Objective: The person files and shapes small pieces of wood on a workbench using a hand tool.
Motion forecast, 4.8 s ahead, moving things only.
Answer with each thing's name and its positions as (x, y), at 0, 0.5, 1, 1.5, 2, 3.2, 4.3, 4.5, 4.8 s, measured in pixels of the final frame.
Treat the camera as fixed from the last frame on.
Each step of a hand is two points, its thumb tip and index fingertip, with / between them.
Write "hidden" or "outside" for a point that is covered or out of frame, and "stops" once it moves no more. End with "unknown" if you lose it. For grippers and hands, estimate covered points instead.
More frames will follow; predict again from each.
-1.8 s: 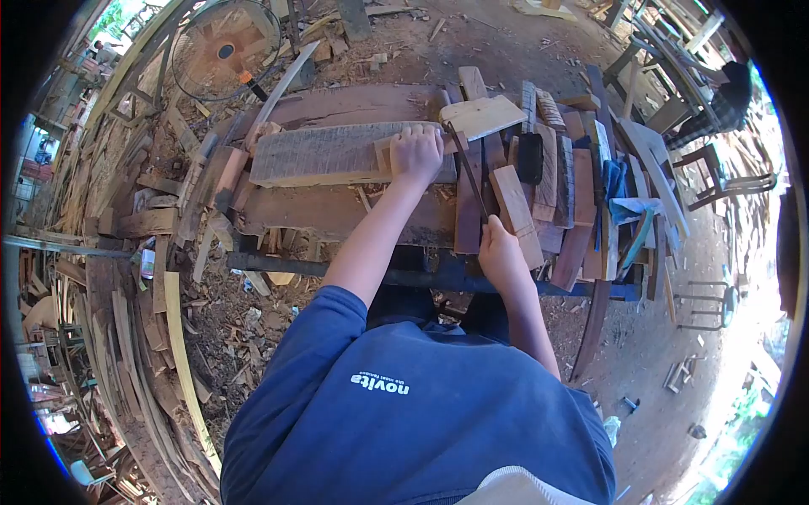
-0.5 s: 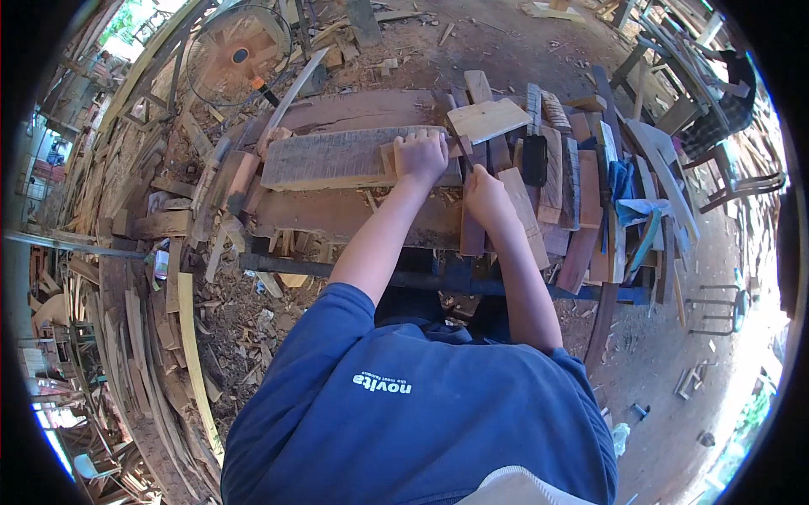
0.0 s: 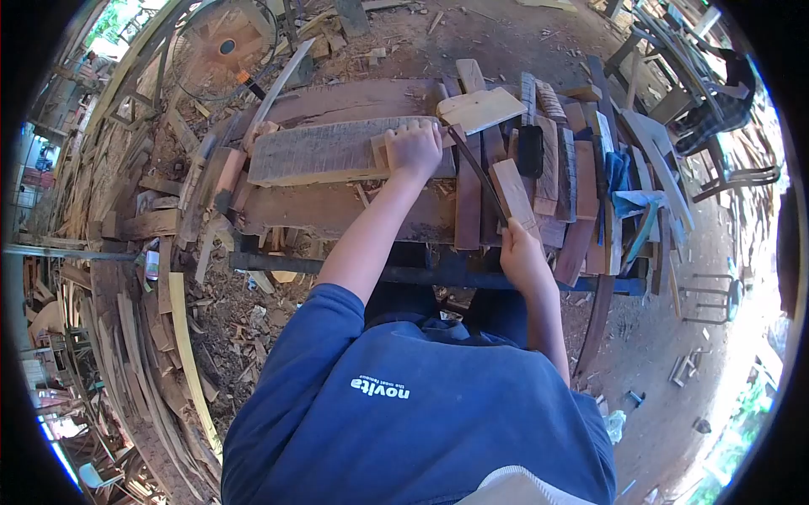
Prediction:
long metal hand file: (480, 179) (451, 137) (468, 163) (451, 127) (467, 167) (466, 174) (463, 168) (470, 168) (480, 165)
right hand: (505, 231)/(507, 227) (465, 167)/(469, 168) (480, 220)/(484, 221) (462, 163)/(467, 168) (485, 215)/(486, 214) (481, 227)/(483, 223) (480, 214)/(483, 215) (492, 215)/(494, 214) (522, 204)/(522, 200)

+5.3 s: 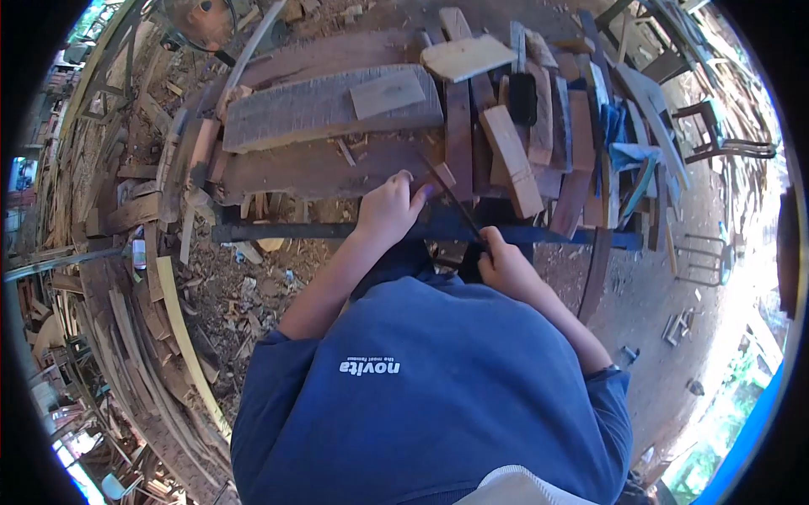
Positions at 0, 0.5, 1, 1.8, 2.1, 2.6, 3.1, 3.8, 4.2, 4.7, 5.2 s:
long metal hand file: (455, 202) (404, 233) (414, 225) (391, 231) (395, 214) (383, 237) (380, 246) (476, 218) (419, 202) (442, 176) (493, 195)
small reddish wood piece: (430, 183) (391, 233) (389, 231) (371, 265) (376, 268) (386, 253) (393, 259) (338, 288) (397, 274) (394, 261) (420, 89)
left hand: (424, 189)/(406, 185) (396, 251)/(391, 235) (388, 225)/(394, 236) (370, 239)/(383, 248) (379, 256)/(392, 262) (388, 257)/(394, 249) (395, 263)/(403, 256) (336, 284)/(346, 270) (396, 284)/(402, 279) (398, 266)/(403, 256) (413, 91)/(415, 77)
right hand: (485, 254)/(483, 235) (471, 267)/(452, 243) (476, 247)/(451, 224) (437, 235)/(416, 220) (446, 232)/(428, 215) (436, 260)/(424, 247) (444, 254)/(428, 243) (482, 248)/(478, 239) (412, 268)/(424, 252) (447, 233)/(447, 231) (490, 234)/(492, 215)

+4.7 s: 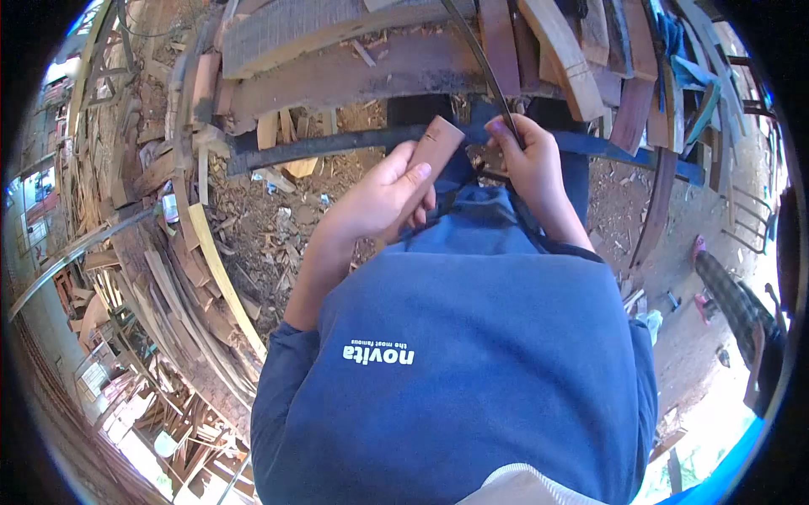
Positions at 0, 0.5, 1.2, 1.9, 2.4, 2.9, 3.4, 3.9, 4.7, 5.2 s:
long metal hand file: (480, 61) (545, 88) outside outside outside outside (481, 4) (472, 1) outside (477, 6)
small reddish wood piece: (426, 164) outside outside outside outside outside outside stops
left hand: (430, 170)/(437, 158) outside outside outside outside outside outside outside outside outside
right hand: (491, 129)/(491, 128) (544, 135)/(546, 112) (514, 54)/(507, 16) (512, 63)/(499, 6) (503, 51)/outside (498, 45)/(489, 1) (508, 67)/(507, 38) (499, 66)/(500, 40) (491, 34)/(491, 18) (502, 74)/(514, 72)

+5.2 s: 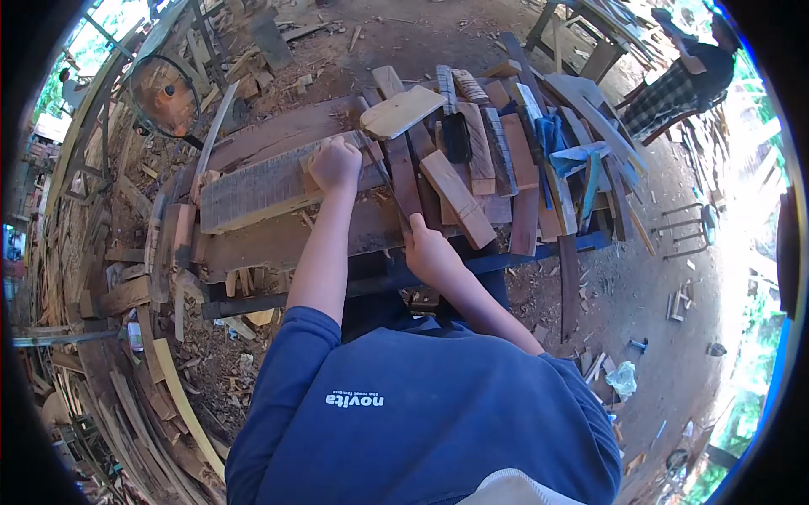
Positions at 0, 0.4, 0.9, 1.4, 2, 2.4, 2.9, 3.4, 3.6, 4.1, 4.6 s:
long metal hand file: (386, 184) (385, 189) (387, 188) (386, 186) (374, 168) (383, 186) (379, 180) (380, 184) (381, 179) (384, 179) (374, 169)
right hand: (408, 235)/(416, 231) (409, 254)/(413, 229) (414, 256)/(414, 218) (415, 253)/(409, 222) (402, 221)/(392, 188) (416, 249)/(407, 212) (414, 247)/(404, 208) (413, 253)/(404, 217) (409, 238)/(404, 211) (418, 247)/(408, 213) (401, 221)/(394, 192)

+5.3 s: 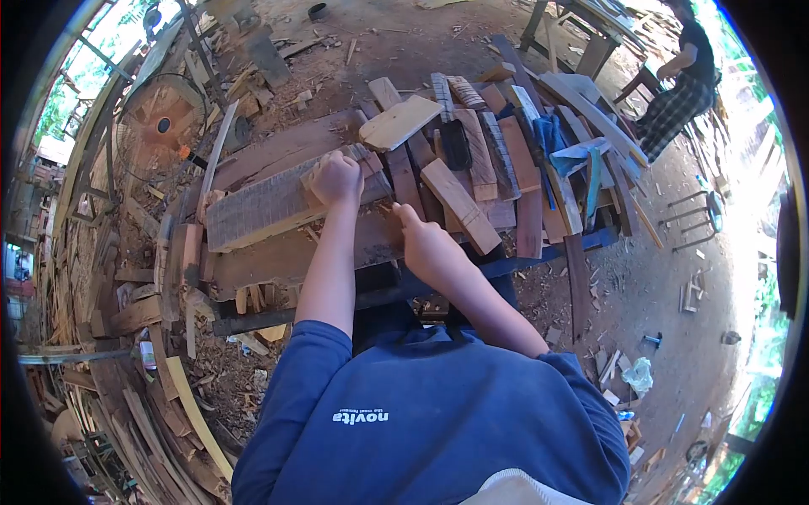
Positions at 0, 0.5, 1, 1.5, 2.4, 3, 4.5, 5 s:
long metal hand file: (378, 179) (368, 166) (388, 187) (384, 188) (393, 192) (389, 188) (387, 184) (390, 191)
right hand: (413, 236)/(402, 209) (397, 217)/(387, 193) (424, 245)/(420, 222) (416, 249)/(409, 222) (429, 259)/(417, 226) (418, 248)/(411, 222) stops

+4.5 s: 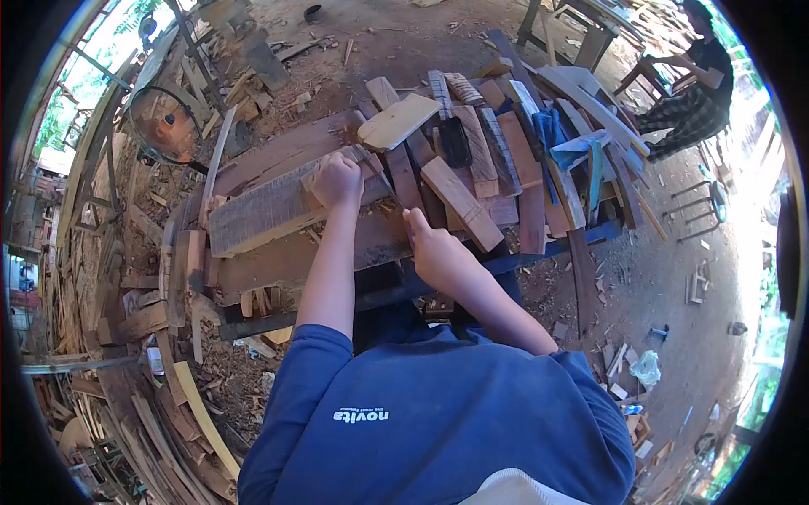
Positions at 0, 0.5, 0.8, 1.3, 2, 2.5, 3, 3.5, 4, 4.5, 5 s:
long metal hand file: (386, 184) (389, 192) (364, 163) (375, 171) (392, 192) (380, 189) (380, 195) (384, 184) (386, 199) (418, 229) (428, 160)
right hand: (427, 250)/(413, 218) (424, 245)/(415, 219) (396, 218)/(385, 189) (408, 223)/(396, 193) (426, 252)/(429, 229) (420, 250)/(421, 236) (415, 258)/(413, 240) (416, 235)/(416, 219) (415, 248)/(418, 240) (447, 288)/(444, 273) (417, 212)/(414, 194)

